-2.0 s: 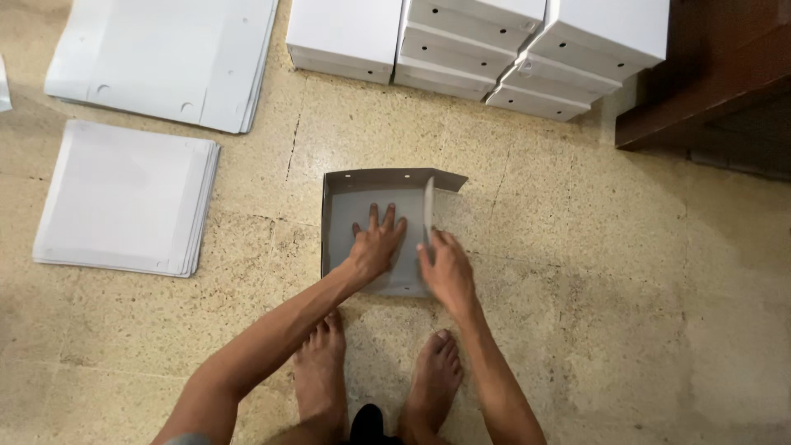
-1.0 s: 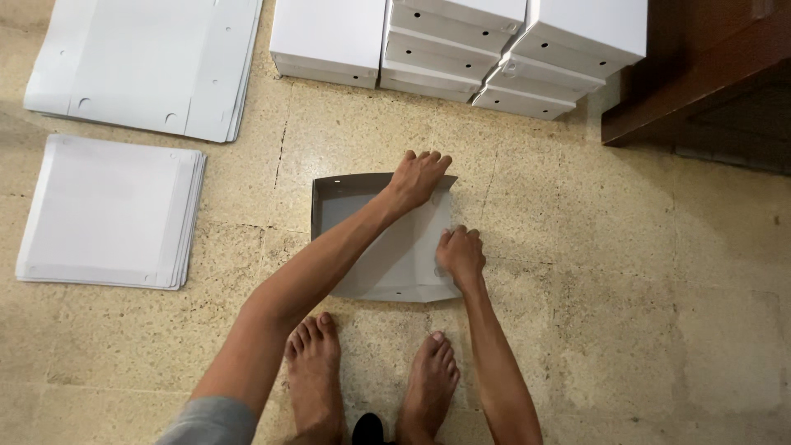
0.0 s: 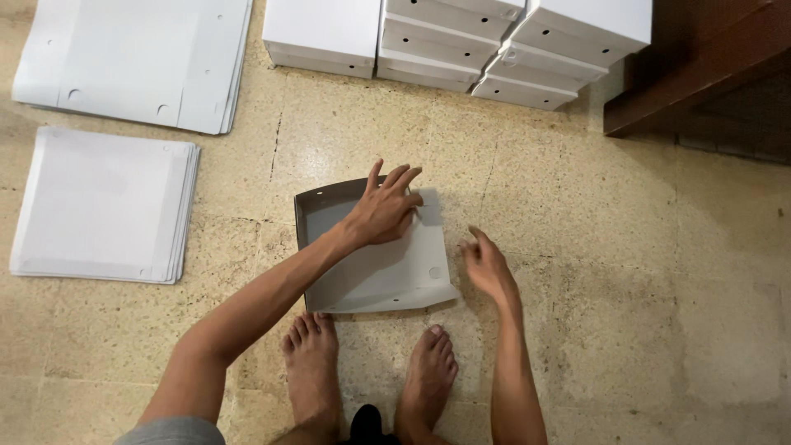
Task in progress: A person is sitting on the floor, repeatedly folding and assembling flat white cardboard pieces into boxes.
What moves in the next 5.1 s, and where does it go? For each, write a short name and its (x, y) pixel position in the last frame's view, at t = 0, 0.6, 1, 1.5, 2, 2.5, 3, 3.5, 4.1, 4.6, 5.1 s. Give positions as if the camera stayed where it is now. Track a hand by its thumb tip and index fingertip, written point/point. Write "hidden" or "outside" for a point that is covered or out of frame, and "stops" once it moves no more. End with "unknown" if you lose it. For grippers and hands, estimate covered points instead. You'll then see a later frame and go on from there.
deep cardboard box, grey inside: (366, 245) (358, 249) (355, 252) (350, 250) (344, 256) (341, 257) (336, 254) (327, 251) (321, 248) (319, 246) (314, 247)
left hand: (410, 214)/(416, 206) (417, 218)/(408, 208) (415, 213)/(407, 201) (414, 209)/(400, 204) (414, 215)/(401, 211) (400, 220)/(396, 212) (394, 222)/(397, 211) (388, 219)/(386, 212) (396, 293)/(377, 269) (373, 282)/(369, 291) (370, 289)/(365, 297)
right hand: (463, 244)/(470, 230) (430, 295)/(431, 296) (422, 300)/(443, 278) (424, 291)/(434, 278) (418, 295)/(426, 314) (418, 297)/(413, 303) (447, 283)/(407, 291) (367, 307)/(382, 272) (395, 301)/(384, 280) (402, 270)/(401, 275) (381, 284)/(382, 291)

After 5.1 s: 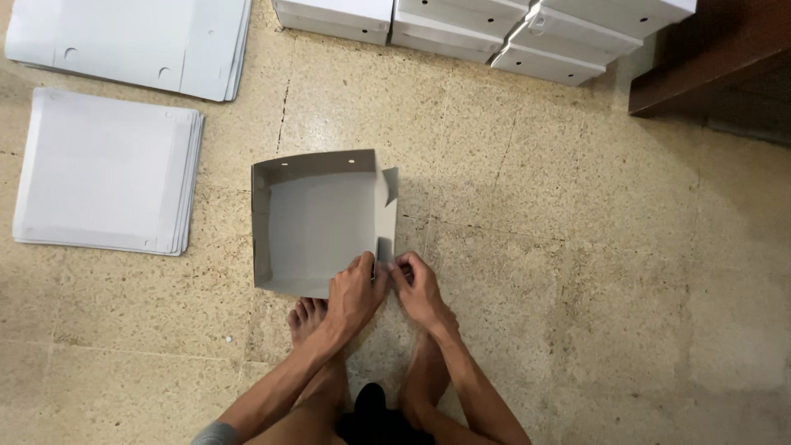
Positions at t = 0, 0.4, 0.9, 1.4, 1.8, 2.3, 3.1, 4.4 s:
left hand: (378, 267)/(372, 275) (376, 275)/(376, 273) (369, 268)/(371, 272) (370, 270)/(372, 271) (377, 270)/(379, 270) (371, 267)/(375, 266) (372, 175)/(369, 178) (383, 199)/(384, 195)
right hand: (389, 263)/(390, 269) (385, 267)/(388, 271) (376, 264)/(380, 272) (377, 266)/(383, 273) (375, 269)/(375, 274) (372, 277)/(370, 267) (380, 185)/(379, 192) (387, 191)/(382, 200)

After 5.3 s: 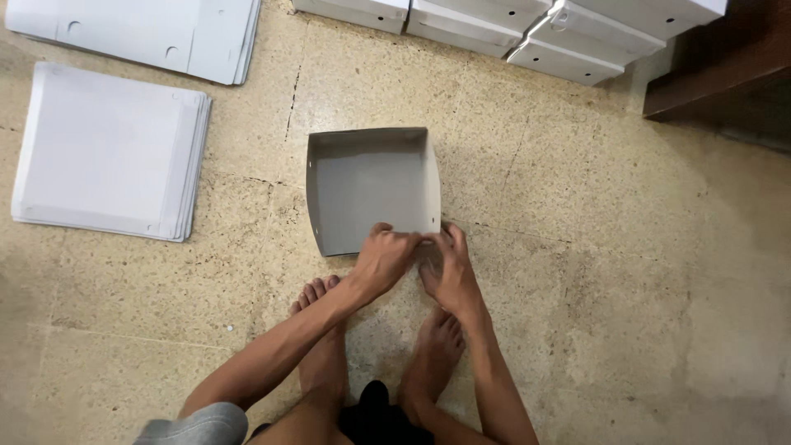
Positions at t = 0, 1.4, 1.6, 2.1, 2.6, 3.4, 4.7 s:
deep cardboard box, grey inside: (373, 190) (387, 184) (387, 184) (387, 186) (387, 185) (399, 169) (408, 184)
left hand: (413, 247)/(419, 244) (342, 245)/(333, 202) (341, 245)/(334, 204) (343, 242)/(335, 203) (344, 241)/(336, 203) (362, 237)/(338, 191) (378, 154)/(369, 99)
right hand: (423, 267)/(423, 236) (420, 252)/(435, 223) (418, 248)/(433, 218) (416, 248)/(431, 217) (418, 248)/(432, 217) (438, 240)/(473, 208) (459, 155)/(475, 135)

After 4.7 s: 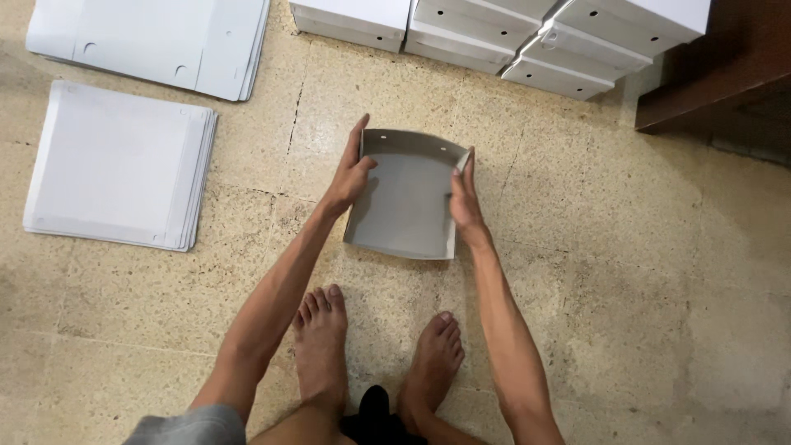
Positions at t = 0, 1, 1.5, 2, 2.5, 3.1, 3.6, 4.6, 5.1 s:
cardboard lid sheet, white and grey: (117, 164) (117, 164) (117, 164) (117, 164) (109, 167) (113, 167) (113, 167) (109, 166) (89, 173)
left hand: (376, 165)/(367, 113) (371, 163)/(372, 140) (367, 152)/(361, 119) (207, 141)/(180, 96) (199, 142)/(183, 108) (206, 137)/(173, 108) (205, 142)/(183, 106) (183, 115)/(163, 102) (128, 115)/(130, 107)
right hand: (454, 165)/(470, 147) (446, 174)/(455, 157) (469, 160)/(476, 146) (497, 243)/(506, 225) (490, 246)/(497, 228) stops

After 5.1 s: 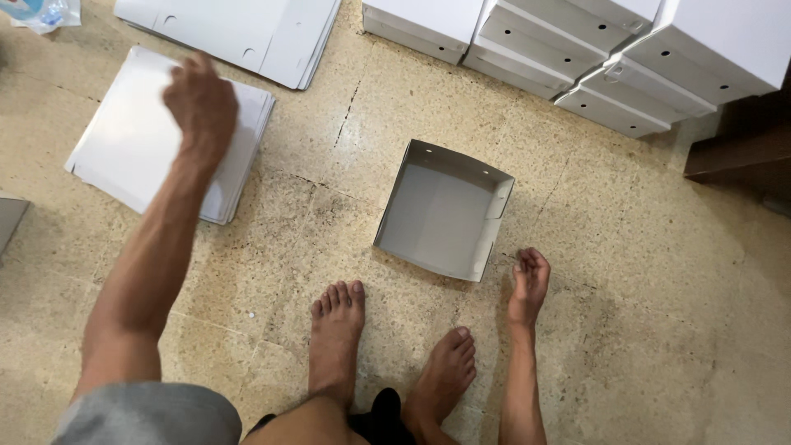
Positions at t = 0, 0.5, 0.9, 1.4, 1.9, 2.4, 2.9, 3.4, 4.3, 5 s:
deep cardboard box, grey inside: (444, 210) (422, 181) (379, 125) stops
cardboard lid sheet, white and grey: (153, 136) (106, 139) (329, 189) (456, 247) (468, 257) (467, 245) (452, 230) (445, 214) (439, 209) (438, 207)
left hand: (201, 87)/(205, 80) outside/(41, 183) (206, 131)/(221, 133) (420, 174)/(422, 169) (487, 193)/(494, 190) (516, 318)/(513, 284) (485, 303)/(481, 303) (473, 289)/(466, 291) (461, 281)/(466, 279) (461, 279)/(465, 276)
right hand: (519, 267)/(530, 251) (459, 223)/(465, 208) (463, 212)/(444, 188) (511, 266)/(501, 272) (560, 266)/(554, 261) (525, 282)/(515, 278) (494, 286)/(489, 287) (482, 286)/(475, 290) (468, 279)/(465, 282) (465, 276)/(465, 277)

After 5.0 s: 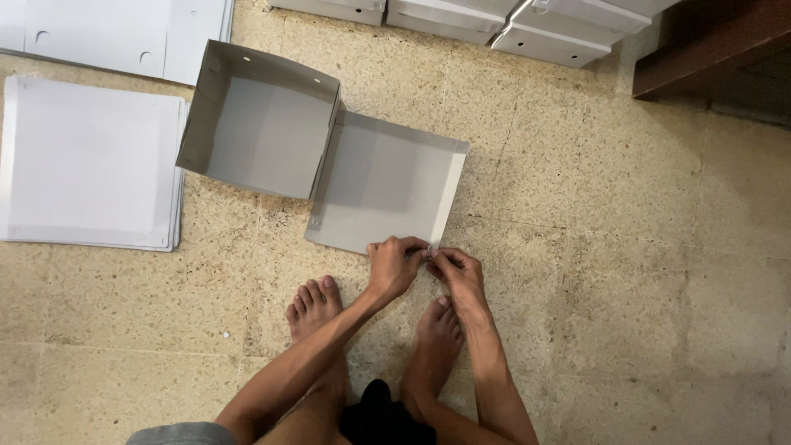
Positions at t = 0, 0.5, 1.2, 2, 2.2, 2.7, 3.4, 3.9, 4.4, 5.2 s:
cardboard lid sheet, white and grey: (387, 185) (385, 186) (383, 183) (383, 184) (383, 183) (383, 184) (382, 184) (389, 215) (388, 217) (382, 219)
left hand: (425, 253)/(429, 249) (425, 254)/(431, 249) (420, 251)/(422, 247) (413, 246)/(417, 242) (412, 243)/(417, 240) (411, 241)/(415, 238) (412, 241)/(415, 238) (423, 245)/(425, 242) (458, 169)/(464, 168) (447, 181)/(440, 172)
right hand: (428, 250)/(428, 250) (429, 247)/(428, 248) (427, 251)/(423, 249) (419, 249)/(425, 264) (417, 251)/(423, 267) (418, 250)/(422, 264) (418, 250)/(419, 263) (430, 271)/(443, 289) (461, 186)/(460, 186) (450, 185)/(444, 186)

